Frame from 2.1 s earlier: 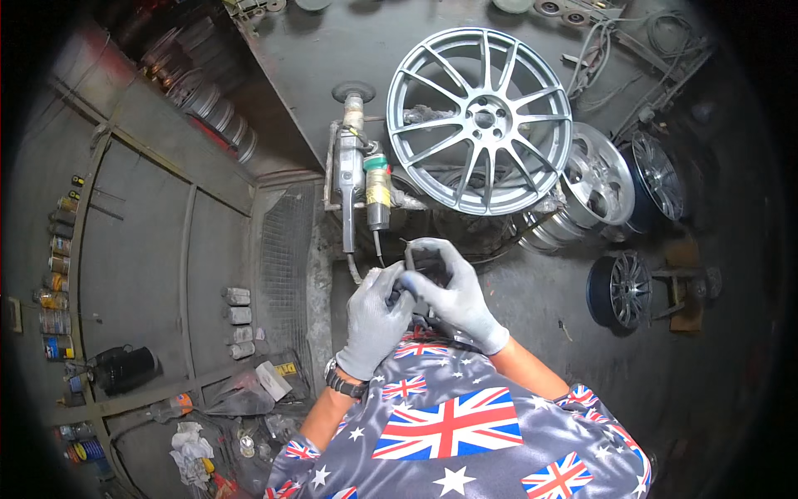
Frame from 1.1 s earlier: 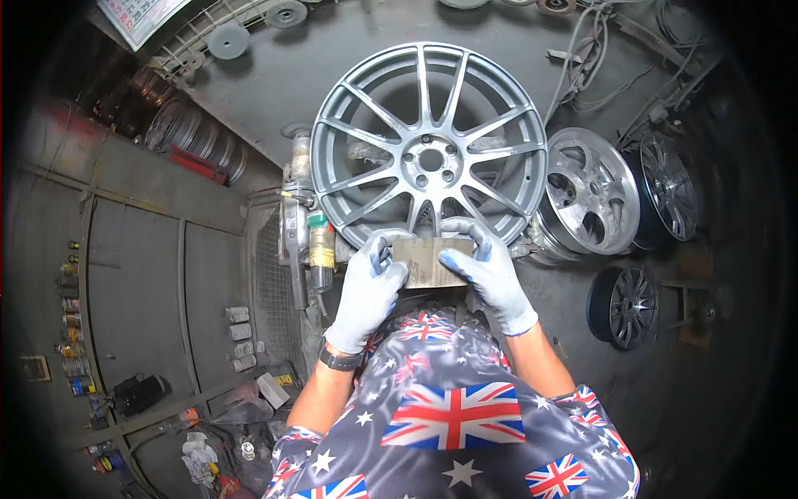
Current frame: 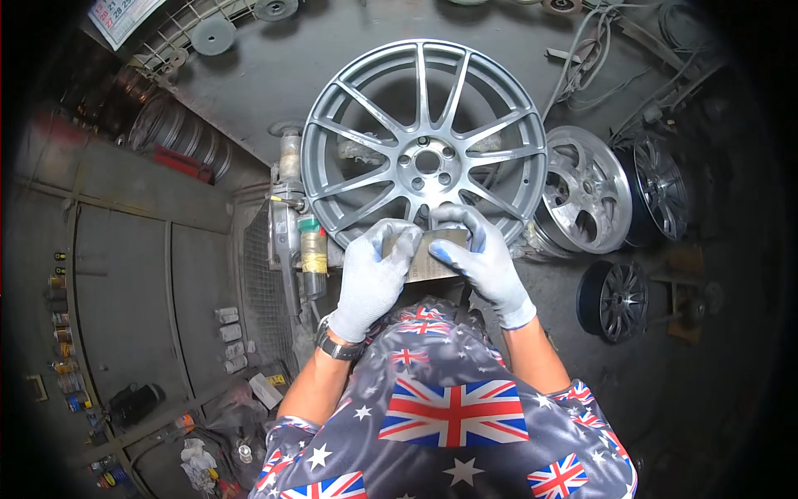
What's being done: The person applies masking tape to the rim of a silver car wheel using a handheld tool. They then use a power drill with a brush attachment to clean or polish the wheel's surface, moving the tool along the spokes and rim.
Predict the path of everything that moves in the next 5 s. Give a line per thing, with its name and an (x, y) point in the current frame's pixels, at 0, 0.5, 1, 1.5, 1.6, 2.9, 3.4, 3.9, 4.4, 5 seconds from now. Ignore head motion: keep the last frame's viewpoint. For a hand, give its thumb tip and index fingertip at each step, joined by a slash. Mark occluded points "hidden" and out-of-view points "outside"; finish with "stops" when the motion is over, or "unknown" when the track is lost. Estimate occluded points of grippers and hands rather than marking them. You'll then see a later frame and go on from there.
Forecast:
grey-brown sandpaper: (428, 256) (436, 254) (437, 247) (437, 245) (437, 245) (450, 222) (433, 224) (434, 223) (436, 240) (436, 187)
left hand: (415, 234)/(417, 238) (427, 229)/(424, 235) (423, 230)/(421, 242) (426, 224)/(420, 239) (427, 224)/(419, 236) (400, 216)/(402, 207) (407, 233)/(409, 221) (413, 237)/(415, 221) (418, 244)/(419, 239) (390, 242)/(395, 245)
right hand: (437, 236)/(438, 222) (454, 245)/(454, 235) (459, 240)/(459, 232) (459, 250)/(462, 238) (462, 252)/(465, 238) (486, 224)/(486, 213) (447, 228)/(455, 222) (446, 229)/(449, 232) (451, 239)/(449, 234) (451, 184)/(453, 182)

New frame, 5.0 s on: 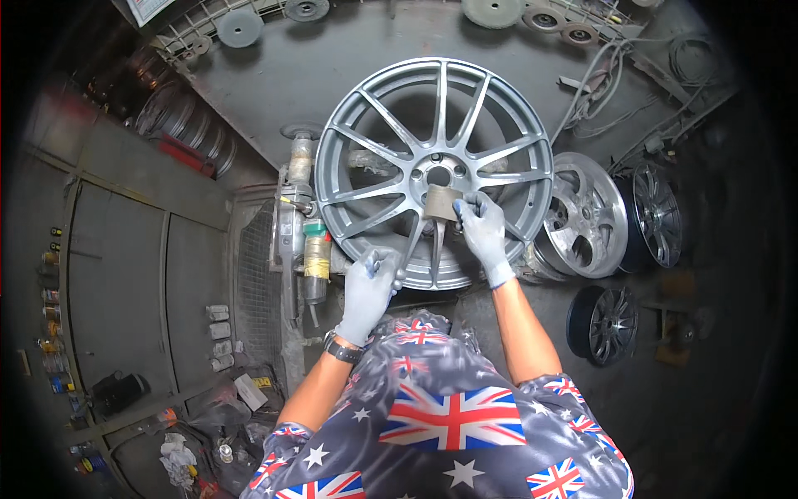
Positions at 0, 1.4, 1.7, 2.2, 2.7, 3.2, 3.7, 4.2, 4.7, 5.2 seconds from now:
green angle grinder with taped body and thin spindle: (317, 256) (317, 256) (317, 256) (326, 236) (338, 233) (321, 287) (389, 364) (462, 387) (489, 408) (441, 449)
pale yellow masking tape strip: hidden hidden (285, 202) (285, 202) (297, 197) (313, 253) (353, 358) (483, 400) (544, 429) (532, 476)
left hand: (395, 254)/(399, 257) (281, 312)/(296, 318) (324, 376)/(321, 373) (319, 443)/(326, 433) (275, 434)/(280, 427) (246, 352)/(248, 344) (266, 441)/(281, 435) (322, 488)/(325, 477) (316, 427)/(311, 408) (459, 420)/(462, 386)
right hand: (456, 202)/(458, 200) (410, 237)/(426, 243) (356, 296)/(354, 280) (324, 257)/(349, 227) (327, 264)/(367, 237) (331, 328)/(349, 284) (392, 399)/(404, 368) (454, 418)/(463, 392) (475, 434)/(483, 407) (437, 455)/(429, 406)

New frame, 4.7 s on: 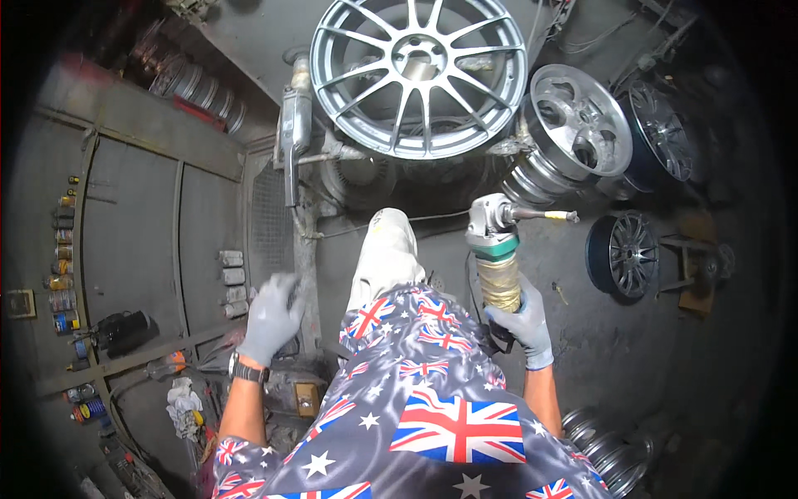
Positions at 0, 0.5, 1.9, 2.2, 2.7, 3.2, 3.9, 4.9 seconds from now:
green angle grinder with taped body and thin spindle: (497, 266) (426, 246) (386, 231) stops
pale yellow masking tape strip: (556, 215) (536, 170) (433, 148) (423, 146) (430, 151) (429, 149) stops
left hand: (306, 308)/(302, 285) (442, 201)/(437, 150) (420, 189)/(415, 173) (419, 183)/(412, 180) (427, 188)/(420, 176) (421, 189)/(411, 182) (419, 186)/(413, 186) (419, 182)/(416, 185)
right hand: (487, 311)/(494, 280) (435, 308)/(422, 246) (455, 165)/(453, 179) (457, 159)/(452, 182) (460, 167)/(457, 185) (464, 177)/(448, 194) (459, 187)/(456, 179) (456, 187)/(444, 191)

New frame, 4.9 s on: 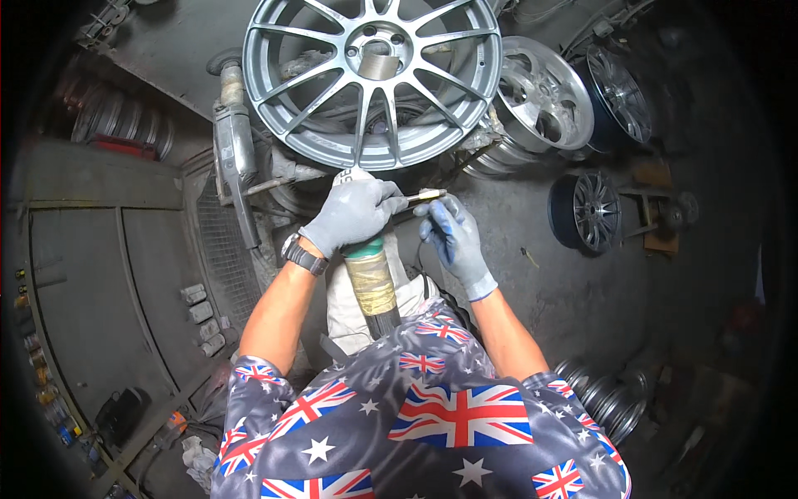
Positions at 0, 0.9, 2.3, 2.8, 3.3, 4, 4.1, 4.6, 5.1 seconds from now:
pale yellow masking tape strip: (429, 195) (428, 194) (418, 195) (417, 193) (419, 206) (430, 239) (432, 244) (450, 261) (458, 248)
left hand: (399, 202)/(394, 203) (401, 207)/(386, 197) (395, 207)/(377, 202) (393, 210)/(381, 198) (394, 212)/(388, 197) (401, 221)/(391, 198) stops
right hand: (441, 201)/(426, 205) (431, 205)/(424, 207) (422, 197)/(416, 201) (422, 196)/(419, 200) (421, 218)/(416, 222) (442, 280)/(439, 283) (447, 289)/(444, 292) (478, 326)/(479, 326) (492, 302)/(496, 292)

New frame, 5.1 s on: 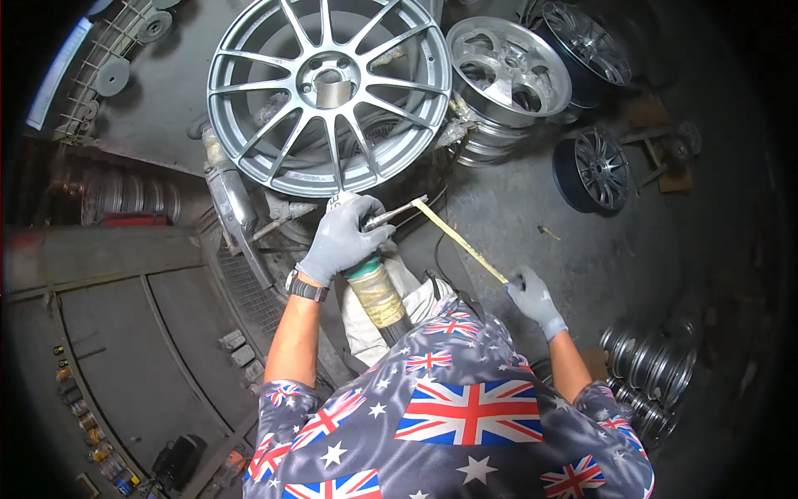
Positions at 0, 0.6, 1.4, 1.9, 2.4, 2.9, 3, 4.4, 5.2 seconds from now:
pale yellow masking tape strip: (463, 243) (426, 203) (444, 222) (454, 228) (436, 208) hidden hidden hidden hidden
left hand: (388, 228)/(378, 216) (391, 222)/(375, 223) (404, 229)/(384, 219) (402, 229)/(391, 222) (395, 224)/(387, 220) (393, 228)/(388, 199) (392, 227)/(388, 197) (380, 222)/(376, 203) (380, 222)/(374, 207)
right hand: (508, 288)/(511, 277) (423, 204)/(417, 194) (440, 227)/(435, 232) (451, 234)/(454, 243) (429, 215)/(423, 196) (458, 195)/(450, 199) (419, 212)/(418, 224) (508, 260)/(502, 277) (545, 220)/(551, 232)

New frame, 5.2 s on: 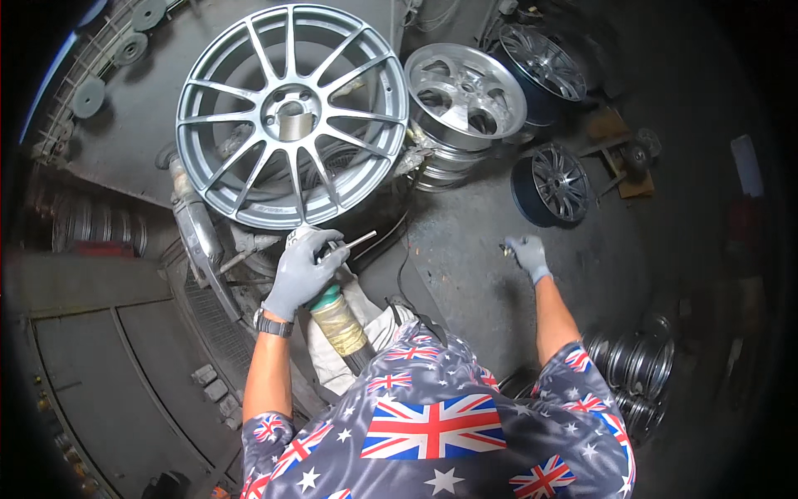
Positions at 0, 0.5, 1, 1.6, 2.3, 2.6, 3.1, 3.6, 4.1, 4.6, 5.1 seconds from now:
grey-brown sandpaper: (295, 126) (295, 126) (295, 126) (284, 125) (314, 225) (317, 227) (315, 232) (312, 238) (311, 238) (310, 238) (349, 199)
left hand: (341, 254)/(335, 239) (337, 256)/(331, 248) (343, 255)/(334, 253) (322, 264)/(314, 262) (316, 244)/(307, 234) (313, 236)/(314, 232) (316, 239)/(306, 230) (308, 244)/(293, 226) (308, 246)/(296, 226) (313, 248)/(311, 231) (329, 255)/(320, 234)
right hand: (504, 239)/(511, 250) (509, 205)/(511, 203) (333, 126)/(336, 113) (295, 131)/(295, 122) (325, 215)/(328, 204) (333, 214)/(328, 210) (329, 221)/(322, 202) (330, 225)/(322, 208) (327, 229)/(324, 213) (323, 226)/(316, 220) (366, 205)/(343, 195)

